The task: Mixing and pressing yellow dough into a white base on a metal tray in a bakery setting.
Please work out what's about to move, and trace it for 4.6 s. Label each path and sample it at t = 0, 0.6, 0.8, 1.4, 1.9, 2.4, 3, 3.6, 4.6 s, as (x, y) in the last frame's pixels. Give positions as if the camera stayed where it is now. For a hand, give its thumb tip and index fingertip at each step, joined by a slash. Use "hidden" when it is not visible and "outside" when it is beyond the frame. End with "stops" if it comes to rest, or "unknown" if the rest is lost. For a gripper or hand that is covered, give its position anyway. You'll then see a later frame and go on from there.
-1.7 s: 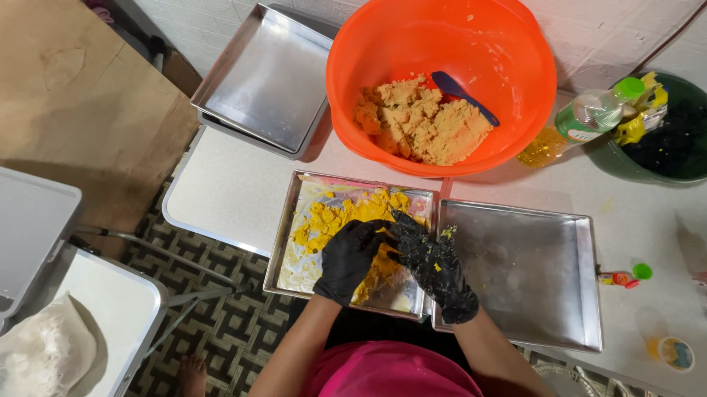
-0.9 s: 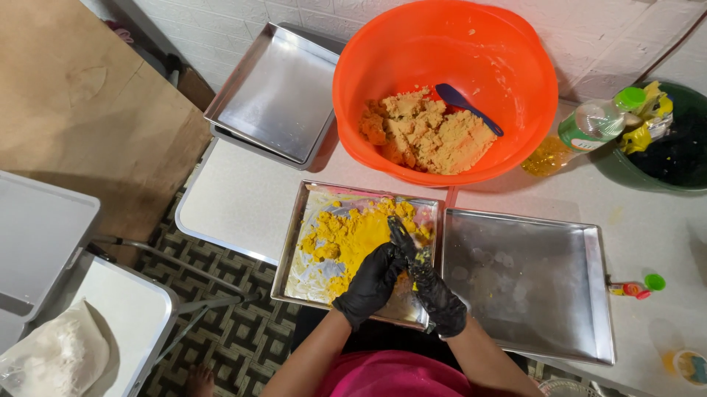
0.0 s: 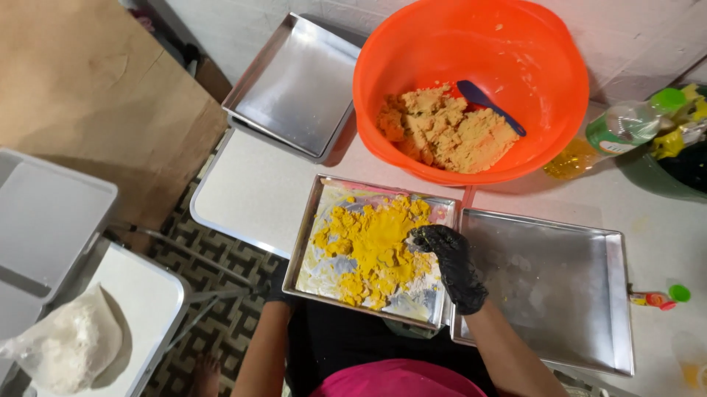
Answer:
small metal cookie cutter: (413, 237) (426, 244) (419, 243) (412, 248) (412, 246) (424, 253) (440, 263) (447, 267) (447, 260)
left hand: (287, 262)/(288, 261) (296, 255)/(295, 253) (292, 264)/(290, 263) (248, 268)/(247, 270) (387, 261)/(377, 233) (394, 262)/(391, 243) (441, 269)/(440, 248) (449, 270)/(456, 256) (452, 273)/(442, 244)
right hand: (426, 231)/(425, 227) (435, 243)/(437, 237) (429, 244)/(426, 241) (398, 247)/(404, 244) (410, 252)/(413, 250) (414, 276)/(399, 260) (463, 290)/(442, 263) (463, 290)/(446, 269) (452, 261)/(462, 252)

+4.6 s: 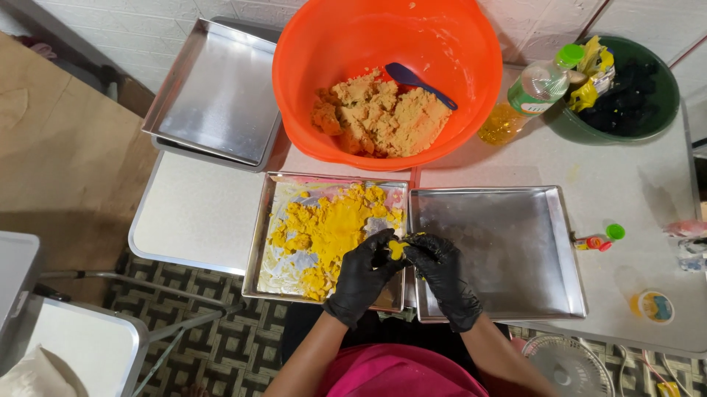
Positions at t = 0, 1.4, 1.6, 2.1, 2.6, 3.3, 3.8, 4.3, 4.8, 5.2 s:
left hand: (403, 261)/(390, 233) (391, 256)/(389, 235) (382, 251)/(383, 230) (381, 252)/(383, 238) (376, 255)/(382, 241) (380, 260)/(384, 249) (380, 259)/(383, 249) (380, 257)/(382, 244) (387, 253)/(386, 244) (386, 254)/(385, 240)
right hand: (403, 248)/(411, 237) (406, 267)/(395, 243) (405, 263)/(398, 245) (401, 262)/(397, 248) (400, 266)/(394, 255) (399, 269)/(389, 257) (398, 270)/(388, 257) (401, 267)/(397, 257) stops

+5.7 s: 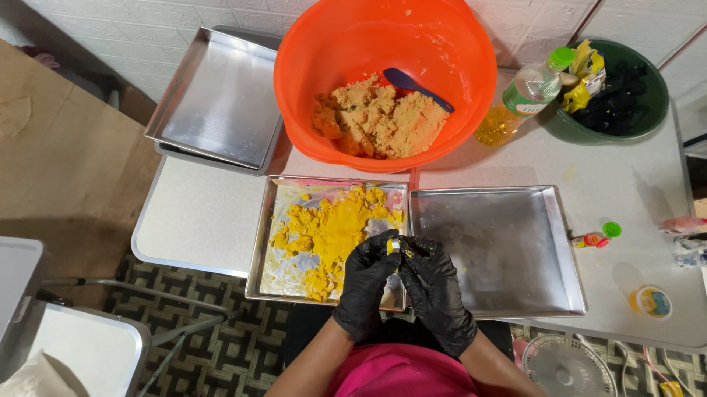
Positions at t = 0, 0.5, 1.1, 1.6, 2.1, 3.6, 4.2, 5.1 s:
small metal cookie cutter: (394, 245) (402, 250) (408, 250) (406, 246) (403, 242) hidden hidden hidden
small yellow dough cutout: (390, 247) (396, 251) (394, 247) (360, 246) (403, 263) (430, 210) (422, 206) (422, 201)
left hand: (400, 257)/(394, 236) (415, 260)/(402, 230) (395, 253)/(388, 231) (352, 249)/(353, 227) (404, 263)/(403, 234) (354, 237)/(376, 226) (321, 247)/(347, 232) (308, 250)/(333, 234)
right hand: (404, 267)/(405, 243) (414, 260)/(413, 253) (421, 257)/(418, 254) (386, 252)/(389, 253) (399, 251)/(405, 241) (427, 218)/(433, 209) (418, 214)/(431, 213) (427, 211)/(429, 199)

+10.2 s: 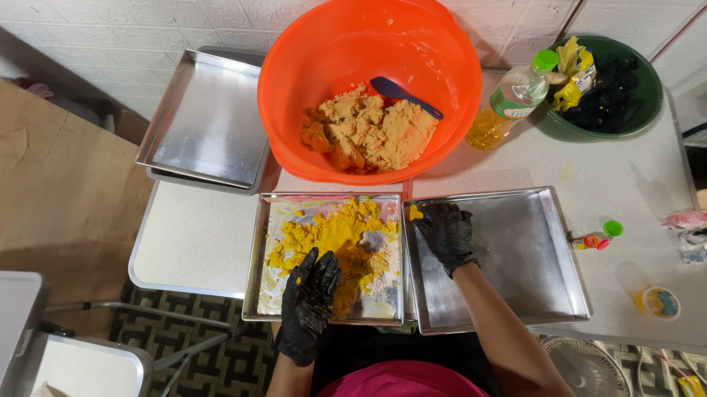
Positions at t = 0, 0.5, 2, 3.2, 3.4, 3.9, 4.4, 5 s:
small metal cookie cutter: hidden hidden hidden hidden hidden (462, 215) (418, 253) (368, 297)
left hand: (295, 274)/(315, 253) (296, 273)/(315, 252) (290, 276)/(309, 255) (277, 290)/(297, 264) (263, 302)/(283, 273) (242, 275)/(262, 250) (308, 261)/(308, 243) (344, 268)/(339, 239)
right hand: (416, 219)/(420, 208) (417, 220)/(418, 208) (420, 221)/(406, 210) (410, 219)/(414, 208) (409, 222)/(417, 207) (457, 222)/(460, 215) (358, 278)/(355, 267) (372, 276)/(369, 268)

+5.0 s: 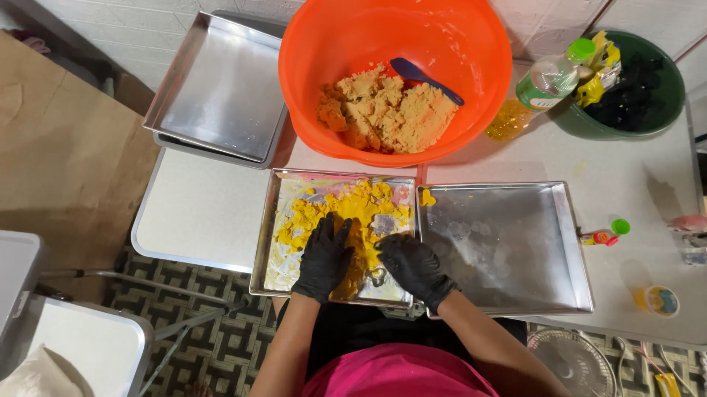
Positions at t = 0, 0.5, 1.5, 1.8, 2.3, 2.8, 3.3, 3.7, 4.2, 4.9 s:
crumbly yellow dough mass: (350, 229) (348, 226) (348, 224) (349, 225) (349, 226) (351, 223) (349, 226) (342, 229) (336, 229) (330, 239)
left hand: (352, 246)/(349, 216) (348, 258)/(346, 221) (354, 256)/(345, 219) (350, 256)/(344, 219) (348, 255)/(345, 218) (342, 237)/(337, 205) (320, 213)/(340, 222) (338, 214)/(329, 231) (326, 215)/(320, 231) (318, 218)/(331, 209)
right hand: (381, 255)/(378, 247) (355, 252)/(350, 231) (349, 237)/(355, 235) (355, 236)/(355, 229) (356, 240)/(361, 233) (371, 230)/(367, 215) (358, 238)/(351, 227) (351, 235)/(344, 224) (351, 232)/(340, 219) (333, 216)/(332, 200)

